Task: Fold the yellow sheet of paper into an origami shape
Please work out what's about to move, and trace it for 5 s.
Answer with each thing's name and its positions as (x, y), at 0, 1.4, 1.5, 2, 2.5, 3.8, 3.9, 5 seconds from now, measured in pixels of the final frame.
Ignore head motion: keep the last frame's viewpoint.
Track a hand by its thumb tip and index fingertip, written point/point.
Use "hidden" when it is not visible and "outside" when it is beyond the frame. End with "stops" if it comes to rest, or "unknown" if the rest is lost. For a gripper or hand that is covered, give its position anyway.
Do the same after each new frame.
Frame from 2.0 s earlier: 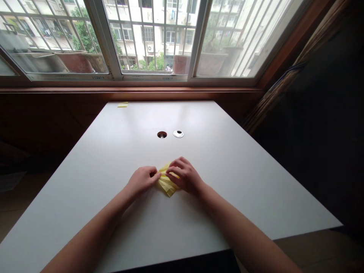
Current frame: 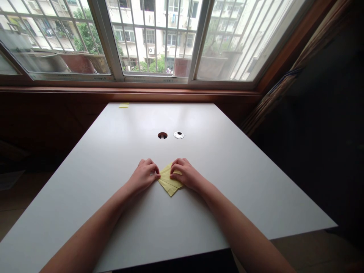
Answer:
yellow folded origami paper: (171, 179) (171, 179) (171, 179) (174, 178) (174, 179) (173, 180) (173, 180) (171, 167)
left hand: (160, 175)/(159, 176) (162, 177)/(165, 175) (164, 182)/(168, 178) (165, 187)/(170, 182) (165, 186)/(169, 185) (164, 179)/(160, 175) (164, 179)/(161, 175) (160, 169)/(157, 172)
right hand: (171, 176)/(172, 175) (170, 175)/(172, 173) (171, 174)/(172, 173) (175, 171)/(175, 171) (175, 172)/(175, 172) (173, 172)/(175, 171) (173, 172)/(175, 171) (184, 162)/(182, 159)

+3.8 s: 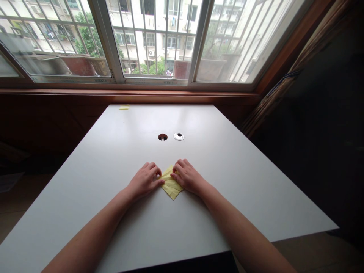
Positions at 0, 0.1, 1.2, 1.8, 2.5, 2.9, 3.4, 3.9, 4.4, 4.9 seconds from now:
yellow folded origami paper: (172, 182) (172, 182) (171, 169) (172, 161) (172, 162) (171, 163) (175, 170) (176, 166) (171, 157) (169, 167)
left hand: (164, 181)/(160, 178) (164, 181)/(160, 177) (160, 171)/(157, 174) (161, 169)/(158, 173) (164, 174)/(163, 176) (167, 177)/(165, 180) (169, 184)/(168, 187) (166, 175)/(166, 179) (154, 166)/(157, 163) (159, 174)/(164, 173)
right hand: (172, 175)/(174, 174) (173, 174)/(174, 174) (183, 164)/(181, 161) (174, 168)/(173, 167) (177, 168)/(173, 166) (176, 168)/(172, 167) (177, 169)/(174, 166) (179, 166)/(177, 160) (182, 162)/(183, 154) (181, 164)/(179, 163)

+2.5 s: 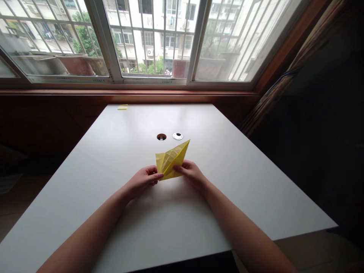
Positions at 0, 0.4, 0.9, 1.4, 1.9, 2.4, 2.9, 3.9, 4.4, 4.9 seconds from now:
yellow folded origami paper: (171, 162) (169, 163) (174, 170) (175, 166) (169, 156) (168, 166) (168, 168) (168, 166) stops
left hand: (163, 174)/(161, 176) (165, 177)/(164, 180) (168, 184)/(166, 187) (165, 175)/(165, 179) (152, 166)/(155, 163) (158, 174)/(163, 173) (161, 180)/(163, 168) (160, 176)/(162, 169) (159, 175)/(159, 170) (161, 179)/(170, 177)
right hand: (176, 168)/(172, 166) (175, 168)/(171, 166) (175, 169)/(173, 165) (178, 166)/(176, 160) (181, 162)/(182, 153) (180, 164)/(177, 163) (171, 182)/(171, 172) (170, 177)/(171, 172) (175, 170)/(175, 169) (178, 164)/(177, 156)

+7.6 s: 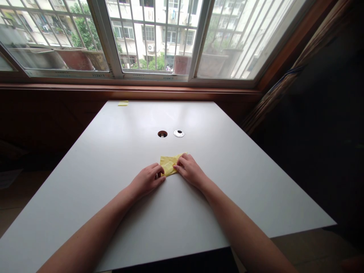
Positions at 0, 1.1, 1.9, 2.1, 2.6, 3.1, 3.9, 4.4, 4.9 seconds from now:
left hand: (164, 177)/(163, 176) (162, 180)/(170, 177) (158, 183)/(163, 184) (157, 183)/(162, 183) (158, 178)/(169, 175) (158, 180)/(166, 180) (162, 188)/(166, 186) (164, 190)/(170, 189) (164, 190)/(172, 190)
right hand: (175, 166)/(178, 167) (180, 165)/(176, 163) (177, 165)/(178, 164) (177, 165)/(177, 164) (177, 167)/(177, 165) (175, 172)/(173, 164) (172, 176)/(175, 175) (173, 176)/(172, 170) (174, 172)/(172, 168)

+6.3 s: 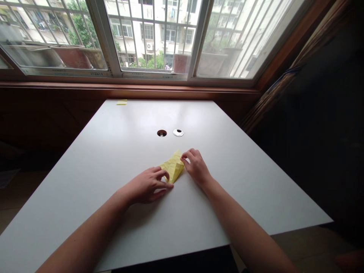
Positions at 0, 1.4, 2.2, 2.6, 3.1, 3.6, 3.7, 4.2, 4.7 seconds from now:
yellow folded origami paper: (173, 168) (168, 170) (167, 174) (165, 175) (164, 175) stops
left hand: (164, 192)/(174, 189) (160, 174)/(164, 171) (163, 180)/(168, 169) (162, 175)/(167, 165) (161, 173)/(165, 165) (161, 172)/(164, 165) (161, 172)/(164, 166) (161, 172)/(158, 174) (160, 170)/(158, 172)
right hand: (183, 159)/(182, 159) (173, 176)/(172, 171) (171, 182)/(171, 177) (171, 185)/(169, 178) (168, 186)/(168, 181) (165, 190)/(168, 182) stops

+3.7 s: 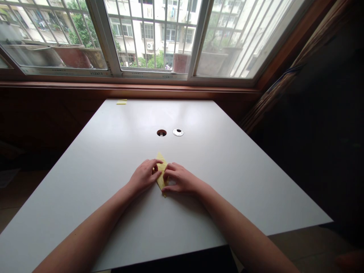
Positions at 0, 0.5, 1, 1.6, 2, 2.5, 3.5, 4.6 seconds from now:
left hand: (160, 172)/(163, 166) (160, 172)/(157, 173) (159, 170)/(157, 171) (158, 170)/(155, 166) (157, 169)/(154, 166) (156, 168)/(153, 164) (155, 168)/(154, 160) (154, 167)/(152, 155)
right hand: (164, 191)/(166, 182) (165, 191)/(167, 182) (165, 192)/(165, 180) (166, 191)/(162, 181) (166, 190)/(162, 179) (165, 188)/(159, 178) stops

